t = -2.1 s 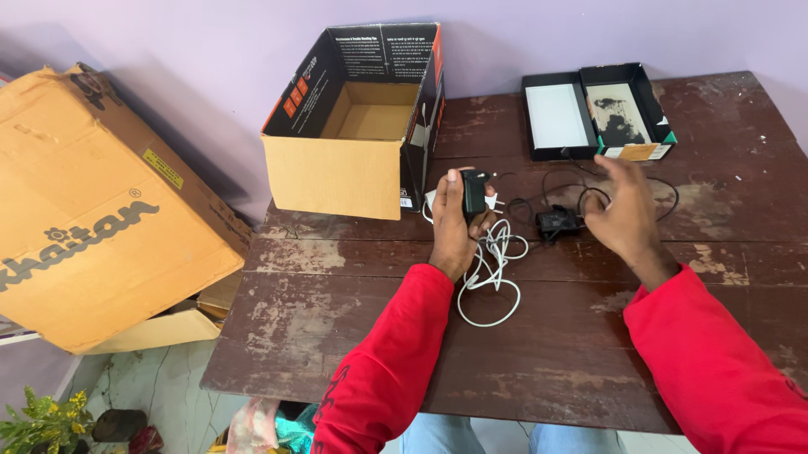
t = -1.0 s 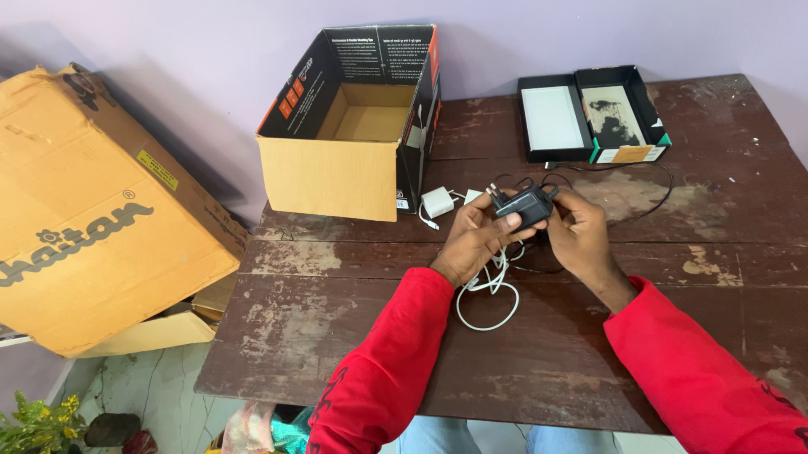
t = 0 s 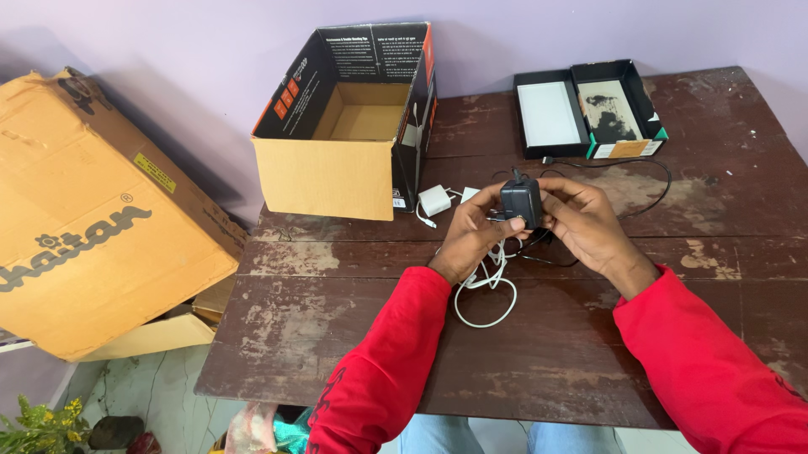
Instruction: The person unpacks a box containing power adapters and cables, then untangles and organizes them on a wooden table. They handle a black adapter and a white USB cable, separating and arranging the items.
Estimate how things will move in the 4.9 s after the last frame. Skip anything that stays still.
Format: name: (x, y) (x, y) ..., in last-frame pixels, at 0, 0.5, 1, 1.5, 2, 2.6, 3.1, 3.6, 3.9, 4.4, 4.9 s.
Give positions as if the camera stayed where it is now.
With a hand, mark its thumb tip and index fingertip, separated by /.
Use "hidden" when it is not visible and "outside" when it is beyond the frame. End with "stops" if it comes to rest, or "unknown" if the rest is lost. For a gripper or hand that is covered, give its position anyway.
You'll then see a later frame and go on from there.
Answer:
black power adapter with cable: (521, 203) (508, 191) (490, 203) (511, 216) (510, 219) (517, 205) (521, 212) (509, 198) (497, 184) (488, 183) (498, 186)
left hand: (520, 225)/(519, 189) (495, 202)/(485, 175) (471, 179)/(490, 175) (509, 199)/(514, 199) (517, 206)/(518, 206) (515, 219)/(510, 193) (515, 228)/(513, 193) (511, 213)/(499, 182) (496, 195)/(483, 173) (484, 186)/(477, 182) (487, 186)/(488, 181)
right hand: (544, 197)/(532, 187) (557, 186)/(548, 177) (515, 233)/(511, 224) (528, 220)/(521, 209) (531, 222)/(522, 200) (534, 218)/(529, 190) (555, 208)/(545, 222) (539, 201)/(527, 206) (523, 211)/(504, 225) (514, 214)/(493, 222) (509, 218)/(505, 225)

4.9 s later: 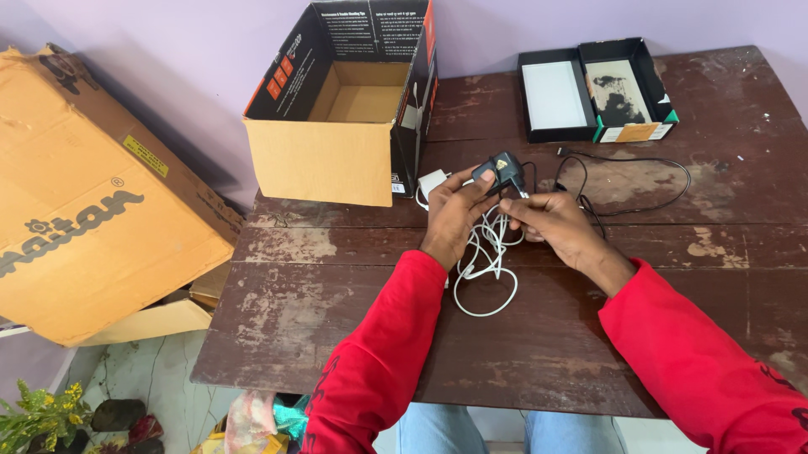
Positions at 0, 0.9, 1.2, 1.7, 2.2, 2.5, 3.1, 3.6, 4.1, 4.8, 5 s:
black power adapter with cable: (499, 174) (538, 223) (531, 219) (497, 187) (495, 178) (494, 178) (491, 175) (530, 206) (526, 220) (501, 180) (494, 169)
left hand: (487, 175)/(488, 170) (531, 236)/(544, 210) (533, 235)/(536, 200) (501, 199)/(491, 165) (491, 181)/(481, 175) (486, 181)/(480, 176) (475, 173)/(485, 173) (512, 197)/(524, 186) (533, 230)/(528, 204) (500, 184)/(490, 173) (481, 172)/(475, 163)
right hand: (509, 207)/(506, 215) (543, 214)/(533, 210) (549, 194)/(537, 195) (532, 190)/(521, 175) (508, 208)/(502, 207) (507, 210)/(503, 208) (504, 209)/(500, 216) (544, 212)/(536, 211) (546, 179)/(544, 187) (527, 192)/(523, 179) (516, 201)/(510, 195)

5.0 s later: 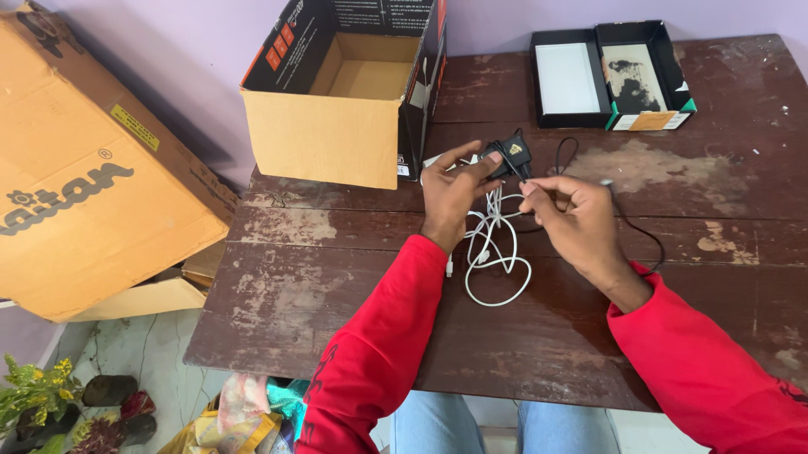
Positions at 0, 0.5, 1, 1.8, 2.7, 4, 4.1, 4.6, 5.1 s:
black power adapter with cable: (508, 156) (505, 153) (545, 199) (503, 167) (523, 175) (514, 171) (505, 161) (510, 148) (528, 194)
left hand: (494, 158)/(488, 149) (480, 151)/(488, 149) (528, 182)/(542, 173) (486, 158)/(486, 154) (505, 165)/(513, 156) (525, 176)/(515, 152) (512, 163)/(499, 141) (479, 146)/(501, 135) (513, 167)/(539, 169)
right hand: (529, 190)/(523, 185) (526, 192)/(515, 200) (559, 177)/(550, 187) (524, 189)/(510, 197) (534, 187)/(527, 189) (543, 157)/(540, 168) (541, 170)/(532, 175) (524, 188)/(517, 186) (555, 173)/(545, 166)

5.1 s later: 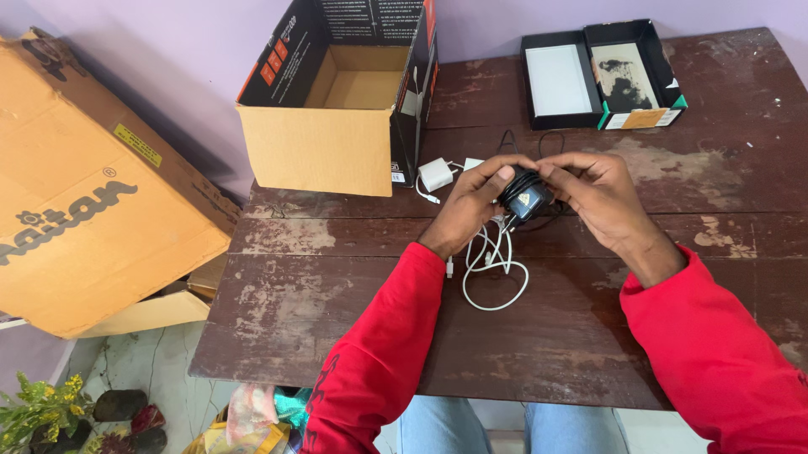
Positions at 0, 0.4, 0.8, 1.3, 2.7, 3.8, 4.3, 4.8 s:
black power adapter with cable: (524, 194) (502, 199) (492, 203) (497, 205) (513, 213) (487, 199) (493, 204) (502, 210)
left hand: (508, 168)/(534, 169) (495, 165)/(517, 172) (499, 162)/(514, 184) (496, 157)/(524, 185) (509, 167)/(502, 193) (479, 156)/(505, 177) (476, 160)/(511, 184) (494, 173)/(521, 193)
right hand: (550, 172)/(540, 165) (534, 189)/(535, 177) (534, 199)/(525, 178) (527, 195)/(522, 172) (527, 210)/(519, 192) (529, 193)/(514, 186) (524, 193)/(523, 174) (523, 199)/(515, 182)

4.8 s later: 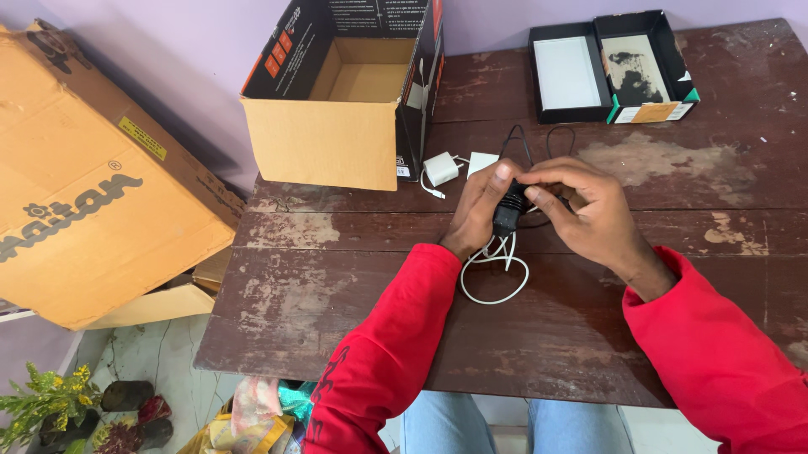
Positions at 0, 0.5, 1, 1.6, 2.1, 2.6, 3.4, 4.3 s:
left hand: (501, 169)/(528, 190) (474, 145)/(524, 167) (524, 198)/(519, 167) (512, 181)/(530, 176) (520, 184)/(512, 164) (527, 187)/(513, 171) (526, 174)/(519, 177) (518, 169)/(515, 174)
right hand: (531, 195)/(522, 178) (542, 183)/(533, 165) (542, 181)/(532, 163) (530, 199)/(524, 183) (520, 203)/(518, 186) (527, 200)/(523, 180) (532, 198)/(531, 181) (530, 202)/(533, 183)

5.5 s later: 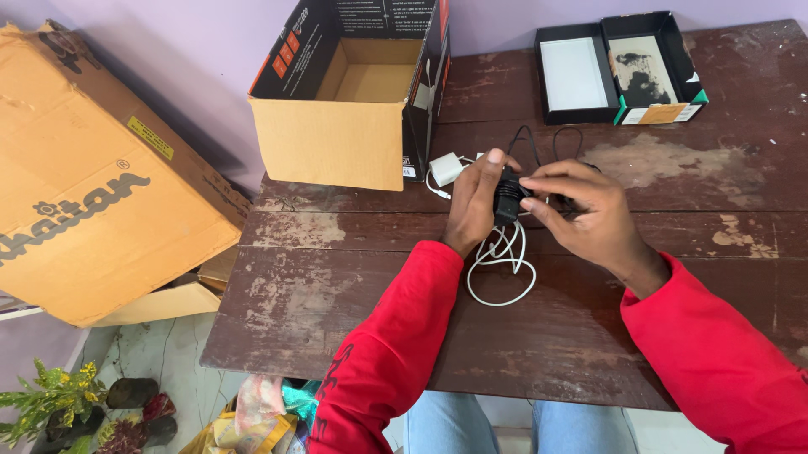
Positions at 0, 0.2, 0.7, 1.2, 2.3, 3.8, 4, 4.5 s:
black power adapter with cable: (508, 198) (510, 198) (505, 194) (509, 203) (543, 157) (517, 164) (515, 162) (522, 169)
left hand: (489, 152)/(515, 173) (499, 153)/(506, 172) (511, 166)/(508, 163) (514, 183)/(516, 177) (530, 186)/(520, 140) (487, 148)/(531, 164) (490, 149)/(518, 155) (504, 167)/(522, 141)
right hand: (524, 207)/(523, 183) (525, 200)/(530, 187) (545, 190)/(552, 179) (529, 201)/(530, 185) (546, 183)/(568, 139) (561, 171)/(562, 152) (562, 169)/(562, 150) (549, 180)/(553, 154)

